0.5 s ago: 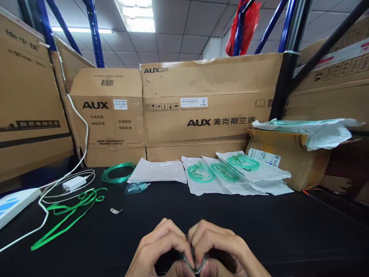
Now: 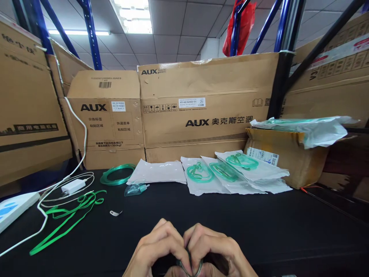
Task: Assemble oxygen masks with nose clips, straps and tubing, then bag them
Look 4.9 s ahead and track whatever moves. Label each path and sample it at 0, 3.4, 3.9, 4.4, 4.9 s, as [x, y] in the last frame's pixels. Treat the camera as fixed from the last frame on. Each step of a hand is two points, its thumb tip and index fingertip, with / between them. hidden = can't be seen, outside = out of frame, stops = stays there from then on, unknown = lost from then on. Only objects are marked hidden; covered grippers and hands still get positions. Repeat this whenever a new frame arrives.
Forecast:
clear green oxygen mask with nose clip: [192, 267] hidden [213, 213] [210, 214] [215, 208]
green elastic strap: [70, 205] [113, 166] [182, 219] [182, 218] [185, 211]
left hand: [193, 273]/[189, 275] [119, 153]/[119, 156] [163, 224]/[168, 235] [180, 240]/[184, 232] [189, 222]/[197, 223]

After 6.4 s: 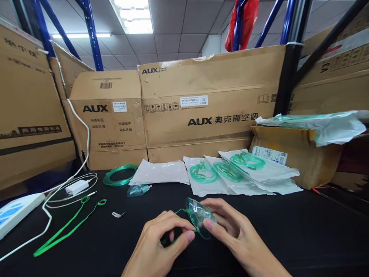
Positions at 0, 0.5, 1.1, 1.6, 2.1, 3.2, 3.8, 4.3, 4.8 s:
clear green oxygen mask with nose clip: [201, 217] [200, 218] [195, 219] [194, 217] [194, 218] [191, 232] [199, 229] [214, 222] [213, 218]
green elastic strap: [183, 215] [183, 216] [177, 212] [181, 240] [183, 239] [193, 228] [184, 236] [189, 232] [193, 232]
left hand: [190, 230]/[195, 234] [193, 233]/[194, 237] [192, 230]/[196, 235] [194, 240]/[196, 235] [192, 242]/[201, 229] [184, 237]/[190, 227] [189, 242]/[193, 233] [178, 210]/[183, 212] [188, 211]/[192, 218]
right hand: [204, 217]/[200, 207] [201, 221]/[199, 210] [205, 233]/[195, 230] [204, 233]/[197, 237] [204, 233]/[198, 238] [240, 209]/[242, 216] [205, 232]/[197, 205] [215, 232]/[202, 212] [213, 225]/[203, 207]

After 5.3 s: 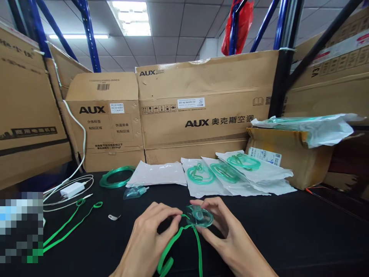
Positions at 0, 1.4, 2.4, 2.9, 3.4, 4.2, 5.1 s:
clear green oxygen mask with nose clip: [199, 216] [193, 223] [198, 214] [195, 231] [194, 237] [190, 237] [186, 236]
green elastic strap: [174, 241] [169, 249] [181, 238] [182, 244] [180, 241] [180, 237] [187, 226]
left hand: [177, 213]/[184, 216] [181, 214]/[182, 233] [178, 218]/[183, 221] [179, 221]/[184, 217] [188, 237]/[194, 229] [181, 230]/[188, 229] [175, 230]/[184, 227]
right hand: [197, 224]/[200, 212] [198, 240]/[192, 236] [196, 217]/[194, 224] [197, 225]/[196, 233] [195, 231]/[195, 240] [207, 219]/[207, 229] [232, 203]/[231, 210]

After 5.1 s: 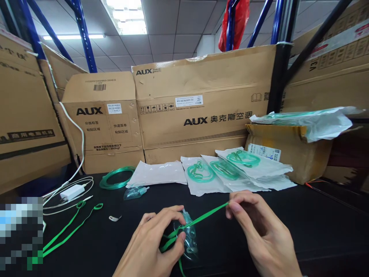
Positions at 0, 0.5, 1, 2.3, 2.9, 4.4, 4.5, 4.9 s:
clear green oxygen mask with nose clip: [187, 235] [192, 242] [191, 242] [205, 213] [205, 212] hidden hidden [197, 224]
green elastic strap: [187, 225] [188, 234] [180, 248] [175, 217] [174, 212] hidden hidden [166, 221]
left hand: [176, 229]/[184, 226] [184, 233]/[189, 233] [183, 225]/[192, 226] [148, 203]/[150, 204] [141, 198]/[145, 194] [118, 189]/[116, 186] [114, 191]/[111, 189] [120, 180]/[116, 181]
right hand: [232, 200]/[231, 207] [216, 216]/[217, 227] [195, 222]/[190, 220] [201, 224]/[201, 206] [202, 225]/[203, 209] unknown

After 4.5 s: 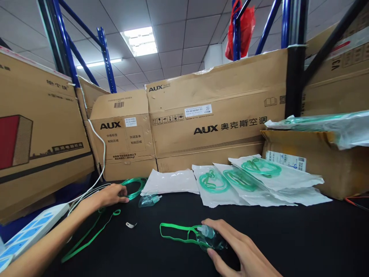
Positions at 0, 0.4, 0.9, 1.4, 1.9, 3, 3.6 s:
clear green oxygen mask with nose clip: hidden [212, 239] [211, 239] [211, 239] [221, 237] [252, 227] [252, 228]
green elastic strap: hidden [180, 232] [178, 233] [178, 232] [187, 232] [218, 218] [218, 218]
coiled green oxygen tubing: [131, 188] [132, 187] [130, 187] [130, 172] [141, 160] [172, 245] [164, 246]
left hand: [130, 199]/[127, 197] [135, 188]/[131, 189] [128, 193]/[127, 191] [128, 172]/[127, 171] [134, 151]/[134, 149] [138, 252]/[155, 239] [152, 237]/[160, 243]

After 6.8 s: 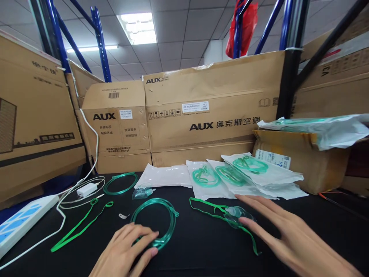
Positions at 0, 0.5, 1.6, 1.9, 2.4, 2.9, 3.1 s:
clear green oxygen mask with nose clip: [238, 217] [249, 198] [222, 210] [221, 218] [214, 227] [212, 225] [212, 228]
green elastic strap: [209, 209] [225, 205] [232, 237] [231, 223] [230, 239] [226, 233] [224, 236]
coiled green oxygen tubing: [154, 223] [178, 230] stops
left hand: [157, 249]/[161, 231] [194, 240]/[199, 238] [187, 233]/[192, 232] [188, 234]/[193, 233] [188, 234]/[193, 233] [188, 235]/[192, 232] [188, 236]/[190, 234]

